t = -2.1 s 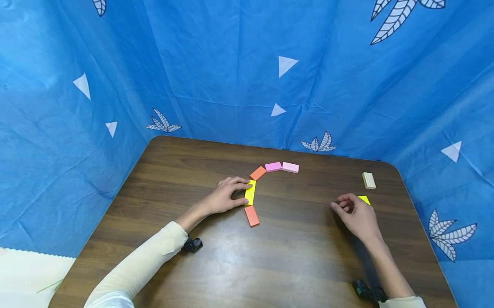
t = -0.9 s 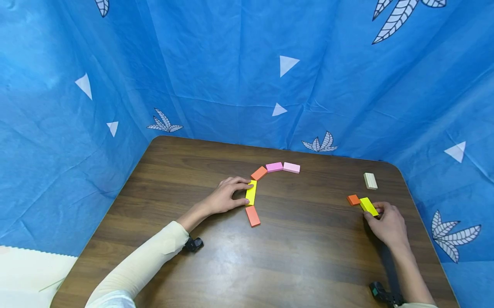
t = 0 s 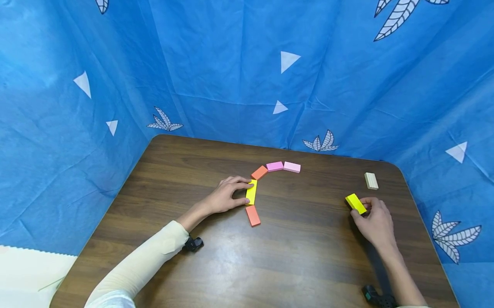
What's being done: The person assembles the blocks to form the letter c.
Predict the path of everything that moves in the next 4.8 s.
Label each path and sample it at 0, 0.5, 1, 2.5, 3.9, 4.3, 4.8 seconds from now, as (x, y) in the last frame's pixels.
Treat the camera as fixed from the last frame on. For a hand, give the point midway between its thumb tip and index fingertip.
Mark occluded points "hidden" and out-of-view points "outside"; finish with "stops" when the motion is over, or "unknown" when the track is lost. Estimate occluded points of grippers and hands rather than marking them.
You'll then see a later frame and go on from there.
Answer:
yellow block: (356, 204) (337, 207) (320, 211) (279, 229) (267, 233) stops
right hand: (361, 209) (341, 212) (324, 217) (281, 236) (268, 239) (293, 219) (333, 192)

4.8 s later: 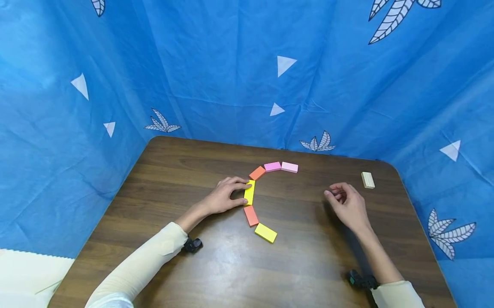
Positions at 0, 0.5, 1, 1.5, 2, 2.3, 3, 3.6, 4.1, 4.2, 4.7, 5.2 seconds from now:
cream wooden block: (367, 180) (367, 179) (367, 180) (367, 181) (364, 182) (358, 186) (341, 196) (324, 210) (311, 223) (308, 225) (297, 234) (289, 238)
right hand: (330, 192) (365, 177) (374, 181) (373, 182) (370, 185) (364, 189) (346, 199) (329, 214) (314, 226) (311, 229) (298, 240) (291, 243)

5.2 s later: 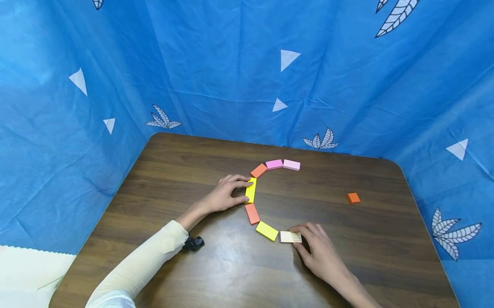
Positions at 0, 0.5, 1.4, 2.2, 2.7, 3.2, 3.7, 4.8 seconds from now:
small orange block: (354, 198) (354, 198) (354, 198) (353, 198) (351, 203) (335, 209) (322, 219) (305, 231)
right hand: (293, 242) (290, 240) (354, 199) (354, 200) (352, 204) (336, 212) (320, 220) (302, 235)

